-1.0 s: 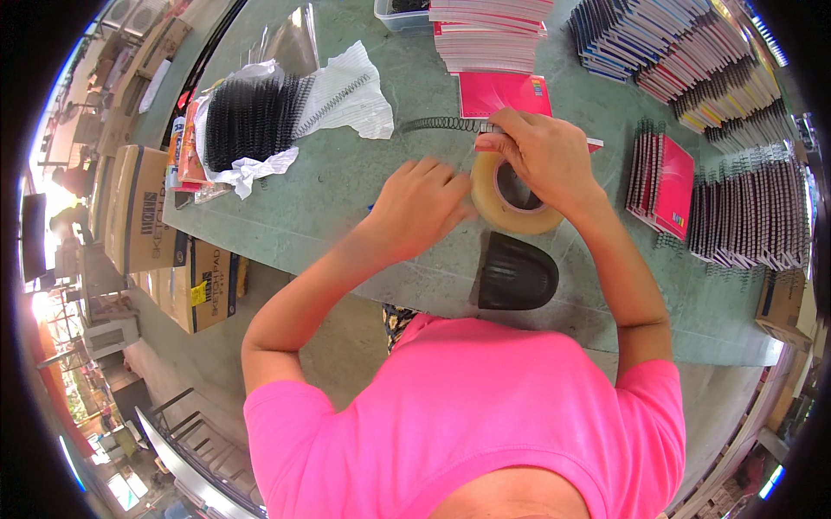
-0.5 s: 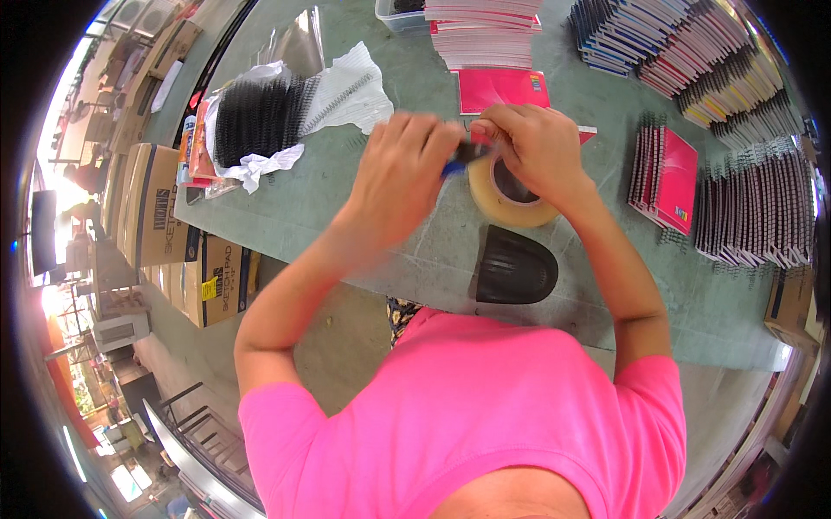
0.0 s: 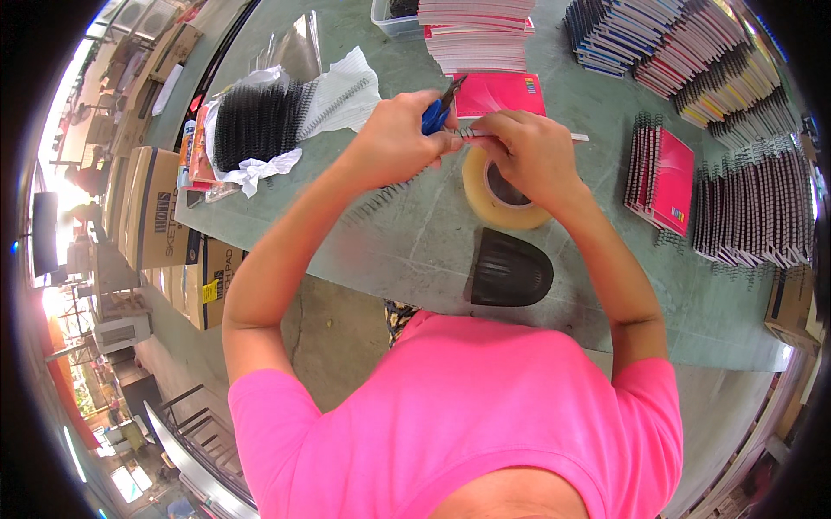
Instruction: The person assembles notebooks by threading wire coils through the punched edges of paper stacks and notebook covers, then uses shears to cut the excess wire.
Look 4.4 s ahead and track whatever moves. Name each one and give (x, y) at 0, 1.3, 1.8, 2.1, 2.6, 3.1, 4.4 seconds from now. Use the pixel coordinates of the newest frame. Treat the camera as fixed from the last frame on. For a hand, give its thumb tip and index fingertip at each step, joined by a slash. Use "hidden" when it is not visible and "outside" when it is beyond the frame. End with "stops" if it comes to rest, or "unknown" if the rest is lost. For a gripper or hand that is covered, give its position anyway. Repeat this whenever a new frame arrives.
blue-handled wire cutters: (441, 108) (452, 117) (430, 97) (434, 130) (442, 128) (438, 132) (372, 166)
red notebook: (522, 134) (515, 131) (515, 130) (515, 129) (516, 133) (515, 133) (509, 78)
black wire coil: (418, 169) (462, 122) (444, 116) (457, 117) (439, 110) (421, 106) (450, 42)
left hand: (453, 144)/(442, 130) (460, 117)/(445, 98) (435, 109)/(421, 87) (417, 152)/(402, 139) (422, 146)/(399, 136) (410, 156)/(396, 148) (528, 269)/(530, 240)
right hand: (480, 142)/(481, 131) (469, 131)/(476, 123) (467, 128)/(472, 116) (457, 127)/(470, 115) (459, 130)/(472, 119) (455, 136)/(468, 125) (521, 87)/(523, 80)

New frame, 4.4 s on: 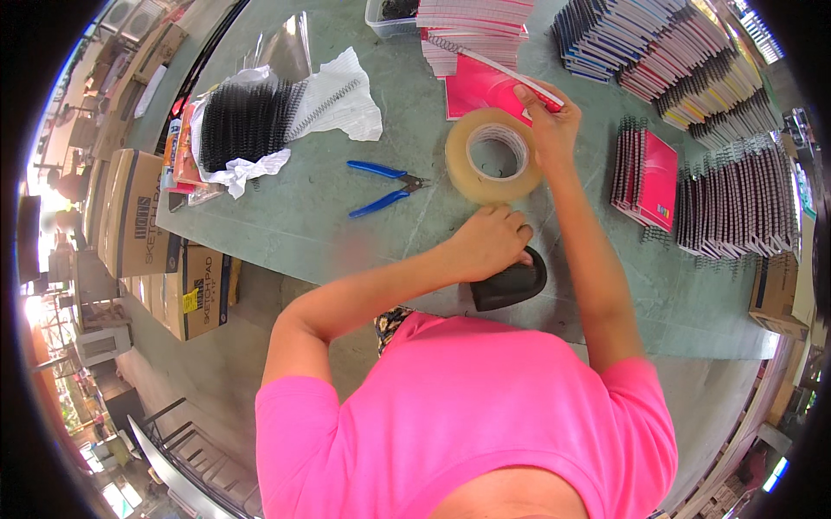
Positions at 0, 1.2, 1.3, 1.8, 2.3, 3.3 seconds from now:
red notebook: (504, 83) (511, 131) (511, 129) (511, 127) (511, 124) (505, 129)
black wire coil: (448, 47) (493, 121) (453, 113) (445, 103) (448, 107) (465, 111)
black rubber pad: (509, 278) (474, 112) (492, 162) (515, 162) (500, 245) (500, 245)
left hand: (519, 269)/(520, 242) (465, 128)/(487, 101) (475, 141)/(495, 116) (498, 144)/(510, 121) (527, 160)/(532, 134) (550, 145)/(547, 136)
right hand: (515, 92)/(516, 86) (508, 132)/(505, 122) (507, 133)/(505, 121) (509, 145)/(502, 123) (519, 139)/(511, 115) (528, 144)/(519, 135)

